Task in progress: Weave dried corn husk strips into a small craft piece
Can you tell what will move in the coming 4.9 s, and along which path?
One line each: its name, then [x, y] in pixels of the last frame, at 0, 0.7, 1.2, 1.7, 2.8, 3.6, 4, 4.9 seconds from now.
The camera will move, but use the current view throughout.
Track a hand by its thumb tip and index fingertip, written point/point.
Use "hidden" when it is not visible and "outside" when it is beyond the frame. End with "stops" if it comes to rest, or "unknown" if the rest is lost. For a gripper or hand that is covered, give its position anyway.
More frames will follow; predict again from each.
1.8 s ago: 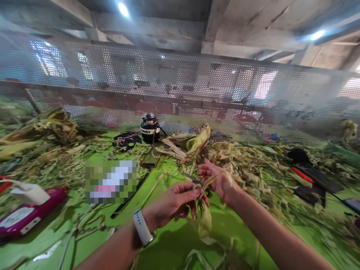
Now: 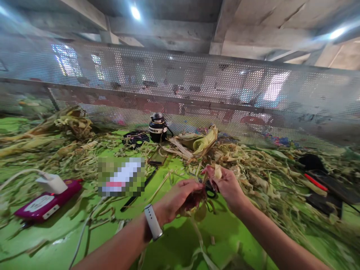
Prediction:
corn husk strip weaving: [204, 186] [193, 178] [193, 179] [193, 178] [203, 185] [201, 187] [202, 187] [203, 194]
left hand: [204, 186]/[201, 197] [194, 169]/[195, 180] [194, 170]/[195, 178] [195, 172]/[191, 180] [211, 190]/[204, 199] [211, 190]/[209, 203] [211, 194]/[209, 208] [213, 199]/[217, 212]
right hand: [207, 167]/[204, 176] [199, 183]/[201, 188] [199, 183]/[200, 183] [207, 172]/[208, 178] [203, 173]/[206, 179] [202, 181]/[201, 187] [198, 178]/[202, 158] [203, 177]/[196, 177]

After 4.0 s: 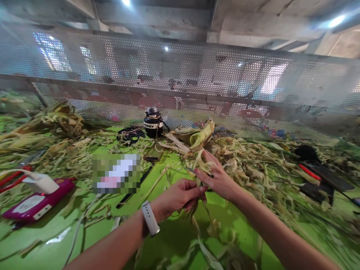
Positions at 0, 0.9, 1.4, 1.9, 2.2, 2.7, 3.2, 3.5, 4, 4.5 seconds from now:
corn husk strip weaving: [199, 181] [200, 188] [194, 171] [194, 171] [195, 171] [192, 167] [189, 167] [188, 168] [193, 176] [194, 173]
left hand: [208, 188]/[205, 201] [209, 192]/[213, 205] [196, 171]/[198, 173] [195, 170]/[193, 172] [194, 169]/[194, 175] [192, 166]/[194, 167] [192, 166]/[187, 165] [192, 169]/[190, 164] [207, 184]/[206, 187] [196, 171]/[198, 174]
right hand: [195, 172]/[199, 152] [200, 171]/[193, 171] [199, 171]/[202, 182] [202, 169]/[204, 176] [202, 166]/[206, 170] [193, 181]/[195, 187] [194, 180]/[202, 189] [198, 178]/[202, 185] [196, 170]/[196, 176] [205, 168]/[207, 176]

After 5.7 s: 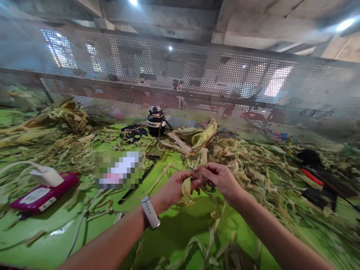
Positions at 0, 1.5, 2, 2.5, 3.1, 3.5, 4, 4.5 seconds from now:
corn husk strip weaving: [196, 175] [190, 184] [204, 182] [203, 182] [204, 177] [201, 175] [194, 177] [195, 173]
left hand: [207, 185]/[203, 185] [199, 182]/[202, 180] [207, 186]/[204, 191] [209, 187]/[205, 201] [201, 178]/[198, 188] [201, 180]/[197, 188] [196, 171]/[194, 175] [200, 174]/[195, 180]
right hand: [198, 169]/[198, 177] [201, 186]/[188, 170] [204, 169]/[198, 170] [200, 170]/[199, 180] [203, 175]/[205, 188] [205, 166]/[208, 173] [197, 181]/[200, 186] [204, 177]/[207, 192]

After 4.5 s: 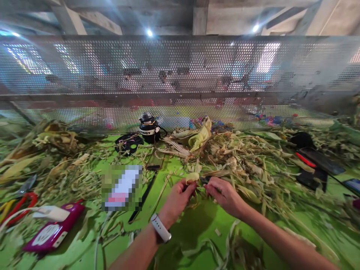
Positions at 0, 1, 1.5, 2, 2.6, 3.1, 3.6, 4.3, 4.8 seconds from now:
corn husk strip weaving: [196, 182] [190, 184] [198, 193] [197, 183] [199, 186] [197, 187] [191, 182] [203, 192] [206, 191]
left hand: [200, 184]/[197, 189] [192, 182]/[190, 177] [178, 170]/[193, 188] [201, 188]/[200, 188] [202, 193]/[200, 187] [199, 186]/[195, 181] [192, 182]/[192, 179] [204, 194]/[204, 187] [207, 193]/[202, 188]
right hand: [205, 186]/[209, 198] [203, 195]/[202, 198] [209, 189]/[207, 191] [207, 190]/[207, 196] [206, 186]/[206, 190] [200, 194]/[204, 182] [204, 193]/[203, 194] [209, 185]/[208, 190] [208, 188]/[207, 191]

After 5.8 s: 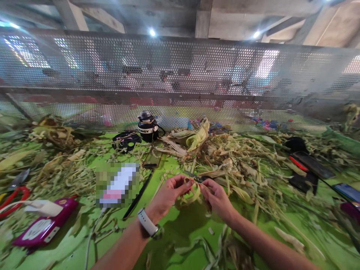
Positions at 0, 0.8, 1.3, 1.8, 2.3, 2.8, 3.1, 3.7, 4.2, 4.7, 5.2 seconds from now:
corn husk strip weaving: [194, 190] [193, 188] [191, 183] [198, 191] [189, 182] [191, 178] [193, 177] [193, 179] [194, 186] [196, 188] [197, 188]
left hand: [194, 184]/[193, 184] [193, 182]/[189, 184] [190, 179]/[188, 180] [201, 195]/[201, 195] [187, 176]/[185, 179] [186, 176]/[183, 178] [188, 176]/[186, 178] [191, 178]/[189, 180] [198, 186]/[194, 183] [196, 188]/[189, 183] [198, 190]/[190, 186]
right hand: [200, 185]/[201, 191] [208, 173]/[206, 188] [196, 194]/[195, 197] [203, 184]/[203, 190] [205, 180]/[204, 177] [211, 177]/[210, 174] [212, 175]/[212, 171] [211, 177]/[211, 179] [199, 189]/[197, 190] [199, 187]/[201, 182] [199, 191]/[200, 185]

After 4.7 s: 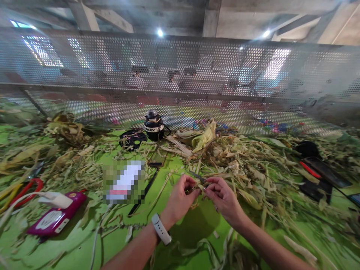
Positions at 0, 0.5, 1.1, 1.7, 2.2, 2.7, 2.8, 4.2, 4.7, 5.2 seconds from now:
corn husk strip weaving: [201, 189] [202, 189] [202, 189] [201, 187] [205, 188] [205, 192] [204, 192] [208, 197] [210, 203] [211, 211]
left hand: [201, 189]/[194, 184] [203, 191]/[195, 188] [199, 195]/[200, 190] [198, 190]/[199, 184] [203, 199]/[205, 194] [203, 203]/[205, 193] [202, 202]/[206, 188] [211, 206]/[207, 198] [211, 209]/[213, 217] [215, 211]/[214, 222]
right hand: [205, 189]/[207, 183] [205, 193]/[205, 187] [205, 192]/[205, 183] [207, 191]/[206, 181] [211, 188]/[211, 188] [207, 196]/[210, 199] [206, 199]/[209, 200] [207, 189]/[213, 197] [206, 190]/[209, 195] [205, 188]/[208, 195]

